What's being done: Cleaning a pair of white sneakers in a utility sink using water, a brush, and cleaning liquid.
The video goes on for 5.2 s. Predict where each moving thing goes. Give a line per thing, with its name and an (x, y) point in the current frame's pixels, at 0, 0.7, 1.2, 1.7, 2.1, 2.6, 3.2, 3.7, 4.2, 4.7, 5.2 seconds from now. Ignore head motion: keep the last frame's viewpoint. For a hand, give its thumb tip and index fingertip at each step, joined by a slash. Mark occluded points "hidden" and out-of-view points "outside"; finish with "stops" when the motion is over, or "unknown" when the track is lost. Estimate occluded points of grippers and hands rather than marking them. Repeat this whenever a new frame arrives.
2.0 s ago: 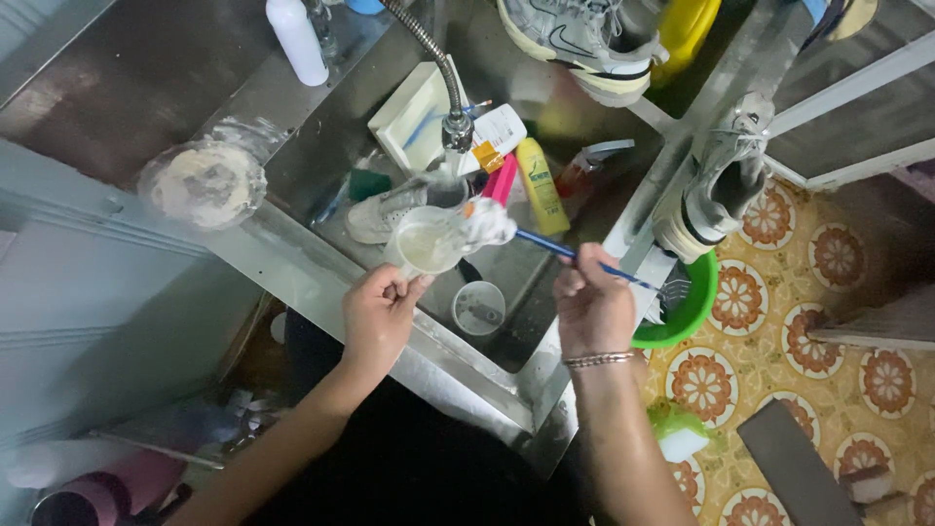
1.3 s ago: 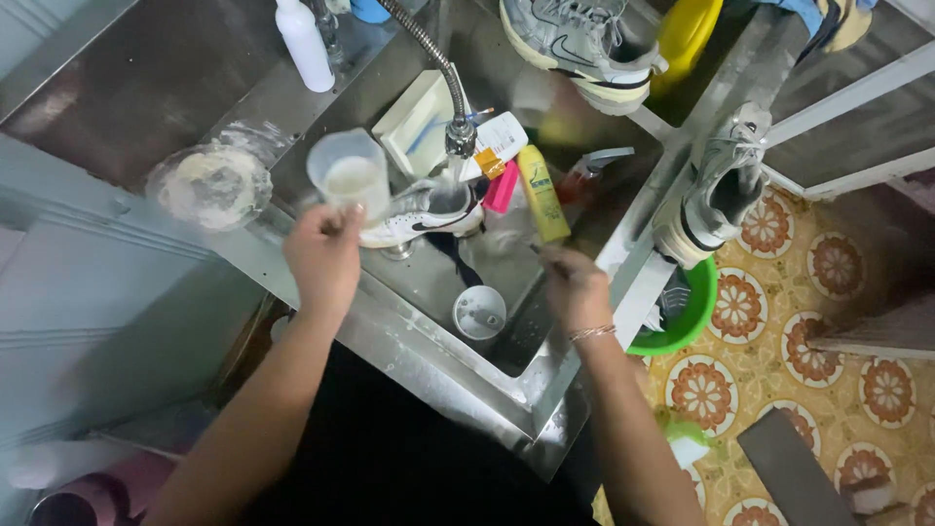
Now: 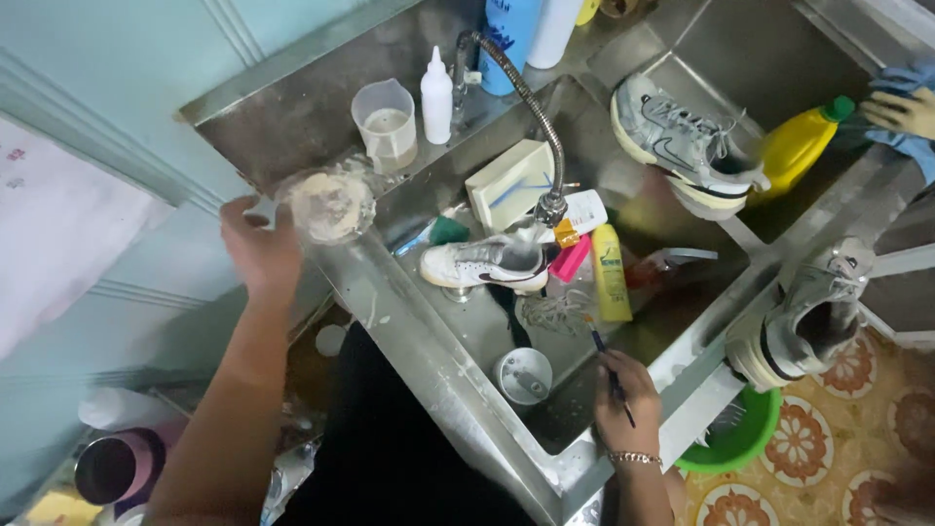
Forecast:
thin blue paintbrush: (609, 371) (532, 351) (489, 333) (489, 333) (489, 333) (489, 333) (489, 333) hidden hidden hidden hidden
white sneaker with maroon swoosh: (486, 264) (486, 264) (476, 259) (566, 277) (644, 274) (617, 287) (500, 288) (459, 296) (460, 280) (451, 217) (476, 225)
white and orange scrub brush: hidden hidden hidden hidden (540, 273) (540, 273) (540, 273) (540, 273) (566, 291) (600, 315) (377, 224)
left hand: (285, 210)/(252, 196) (433, 296)/(422, 295) (432, 295)/(423, 294) (473, 271)/(469, 263) (490, 138)/(485, 108) (507, 224)/(500, 186) (461, 288)/(483, 290) (404, 310)/(435, 312) (419, 302)/(452, 305) (469, 295)/(417, 230) (500, 290)/(473, 258)
right hand: (602, 370)/(602, 357) (547, 321)/(542, 290) (487, 273)/(505, 271) (606, 290)/(595, 281) (636, 285)/(617, 271) (602, 302)/(574, 290) (580, 321)/(569, 326) (511, 323)/(519, 323) (518, 286)/(532, 281) (605, 330)/(606, 327) (395, 245)/(398, 216)

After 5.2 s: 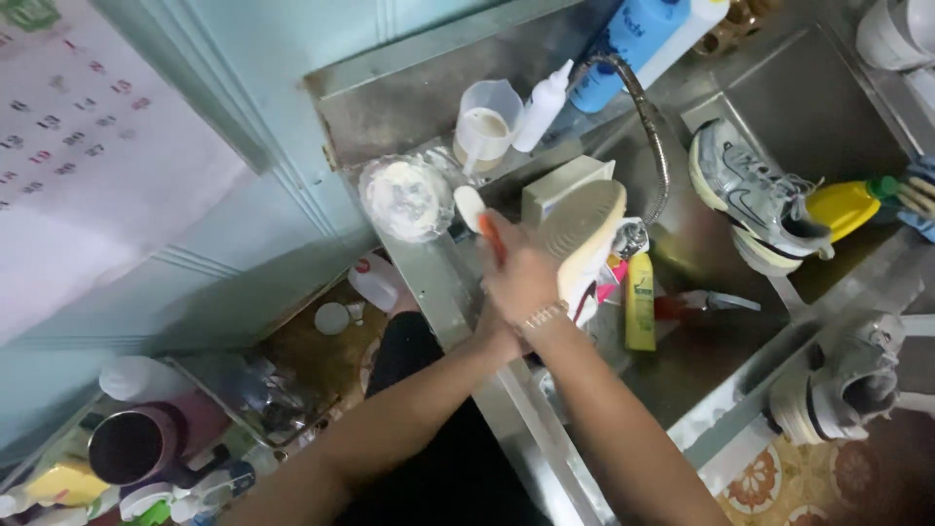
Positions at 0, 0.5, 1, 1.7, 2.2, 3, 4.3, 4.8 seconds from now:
white sneaker with maroon swoosh: (579, 245) (587, 255) (591, 254) (584, 257) (589, 276) (566, 417) (611, 356) (671, 422)
white and orange scrub brush: (481, 222) (433, 187) (428, 177) (417, 201) (607, 286) (745, 454) (769, 513) (750, 517)
left hand: (563, 307)/(541, 269) (571, 312)/(544, 252) (572, 314)/(543, 248) (572, 311)/(543, 246) (560, 315)/(556, 263) (489, 404)/(518, 413) (558, 380)/(573, 362) (647, 431)/(640, 418)
right hand: (488, 246)/(494, 216) (435, 211)/(441, 188) (394, 216)/(443, 176) (397, 236)/(424, 201) (633, 299)/(607, 286) (662, 435)/(691, 435) (738, 513)/(751, 496) (684, 492)/(696, 494)

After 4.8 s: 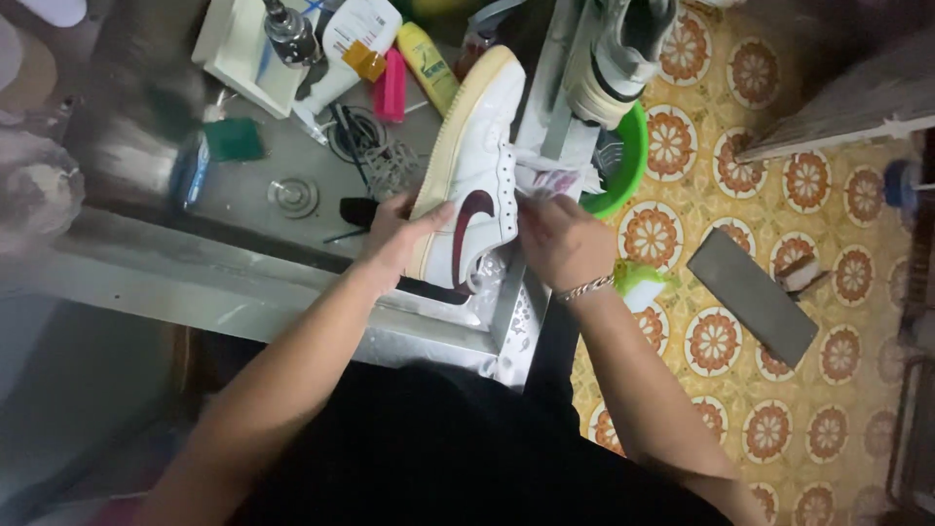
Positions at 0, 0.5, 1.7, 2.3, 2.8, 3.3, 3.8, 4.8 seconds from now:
white sneaker with maroon swoosh: (470, 175) (448, 90) (479, 192) (478, 195) (478, 198) (480, 198) (481, 197) (478, 203)
white and orange scrub brush: (535, 210) (532, 222) (534, 236) (497, 285) (529, 244) (504, 275) (515, 267) (479, 294)
left hand: (447, 206)/(450, 195) (404, 178)/(384, 92) (449, 212)/(465, 210) (444, 212)/(460, 209) (445, 215)/(462, 210) (445, 216)/(461, 210) stops
right hand: (512, 229)/(525, 220) (531, 226)/(537, 216) (507, 266)/(518, 243) (496, 291)/(501, 269) (517, 252)/(528, 241) (493, 283)/(502, 263) (506, 272)/(525, 240) (491, 288)/(499, 271)

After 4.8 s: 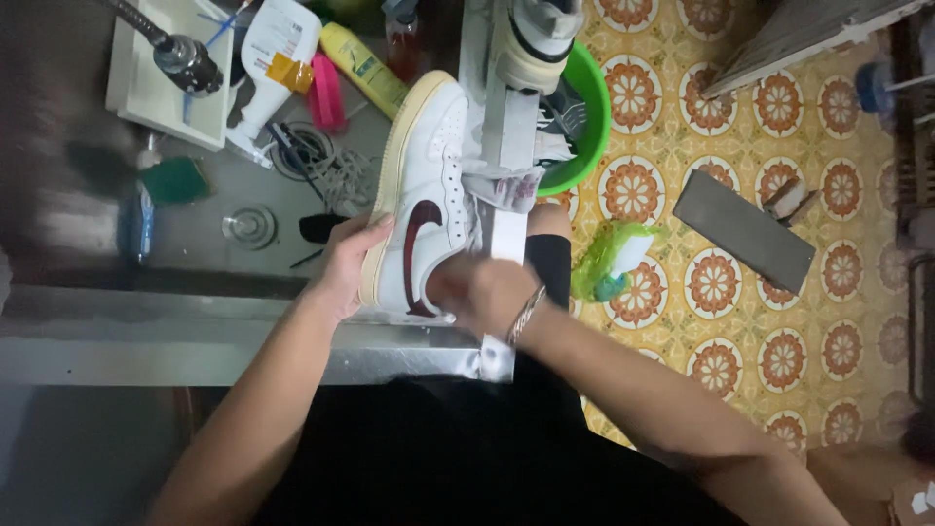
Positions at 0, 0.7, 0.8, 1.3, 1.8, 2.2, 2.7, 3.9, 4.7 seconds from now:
white and orange scrub brush: (443, 288) (452, 284) (484, 224) (456, 285) (484, 253) (461, 288) (480, 241) (494, 226) (440, 285)
right hand: (453, 279)/(458, 260) (447, 277)/(456, 261) (458, 250)/(466, 236) (459, 276)/(465, 258) (470, 266)/(479, 244) (463, 277)/(466, 252) (459, 266)/(470, 236) (464, 255)/(482, 239) (448, 276)/(444, 263)

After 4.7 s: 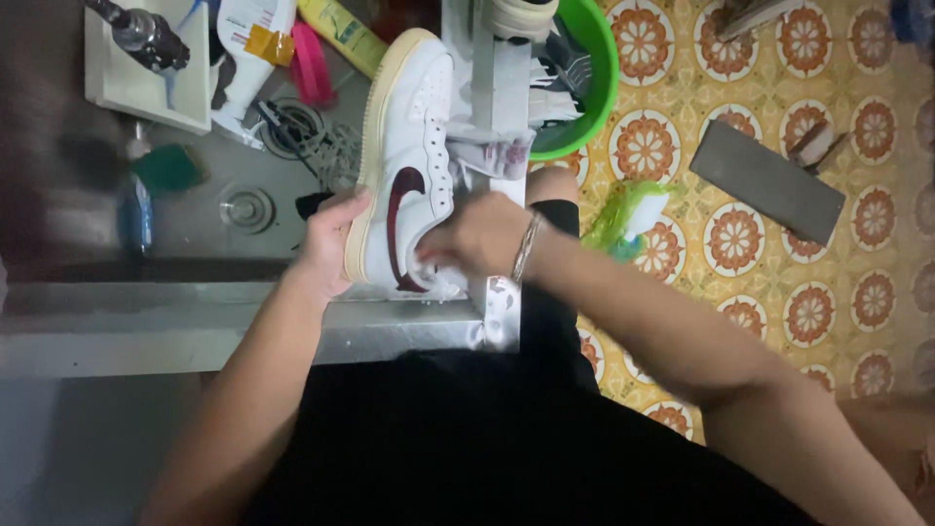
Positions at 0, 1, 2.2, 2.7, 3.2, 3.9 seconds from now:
white sneaker with maroon swoosh: (408, 168) (403, 167) (426, 147) (429, 146) (421, 145) (416, 147)
white and orange scrub brush: (435, 259) (460, 212) (465, 268) (459, 266) (458, 263) (456, 233)
left hand: (364, 192)/(398, 185) (362, 192)/(395, 188) (394, 209)/(393, 175) (397, 193)/(400, 182) (389, 182)/(393, 176) (380, 186)/(393, 175)
right hand: (443, 249)/(439, 236) (442, 238)/(458, 219) (449, 269)/(455, 269) (448, 254)/(456, 267) (451, 261)/(463, 267) (442, 249)/(454, 234)

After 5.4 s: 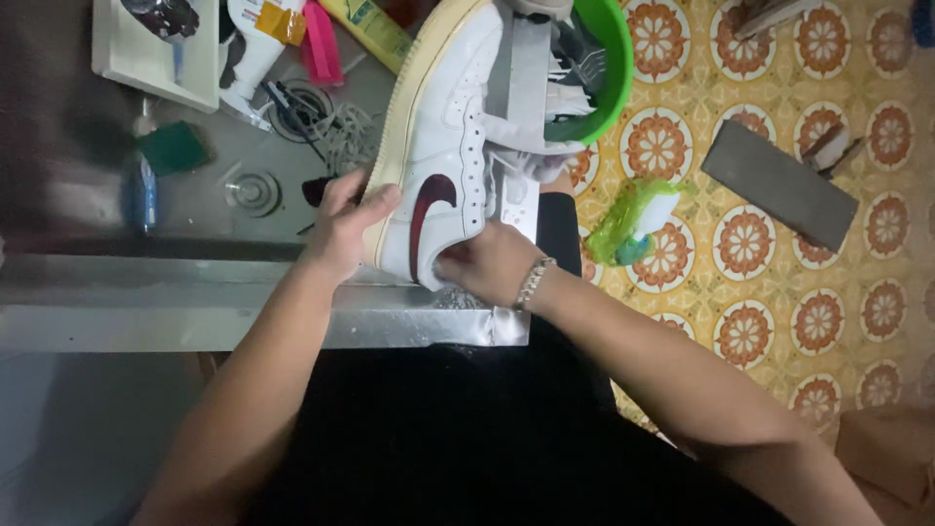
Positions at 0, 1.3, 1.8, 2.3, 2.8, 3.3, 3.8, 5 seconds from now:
white sneaker with maroon swoosh: (437, 146) (460, 146) (457, 152) (452, 151) (447, 154) (433, 148) (423, 146) (427, 137)
white and orange scrub brush: (454, 257) (464, 254) (479, 259) (466, 257) (479, 260) (497, 220) (480, 224) (472, 226)
left hand: (395, 193)/(409, 181) (410, 190)/(423, 170) (405, 191)/(419, 164) (403, 194)/(417, 171) (401, 193)/(415, 171) (391, 189)/(406, 174) (382, 182)/(403, 170) (384, 177)/(403, 169)
right hand: (447, 270)/(443, 250) (454, 265)/(446, 243) (472, 276)/(474, 265) (456, 273)/(442, 253) (467, 271)/(476, 262) (469, 238)/(488, 224) (458, 237)/(481, 208) (452, 231)/(469, 202)

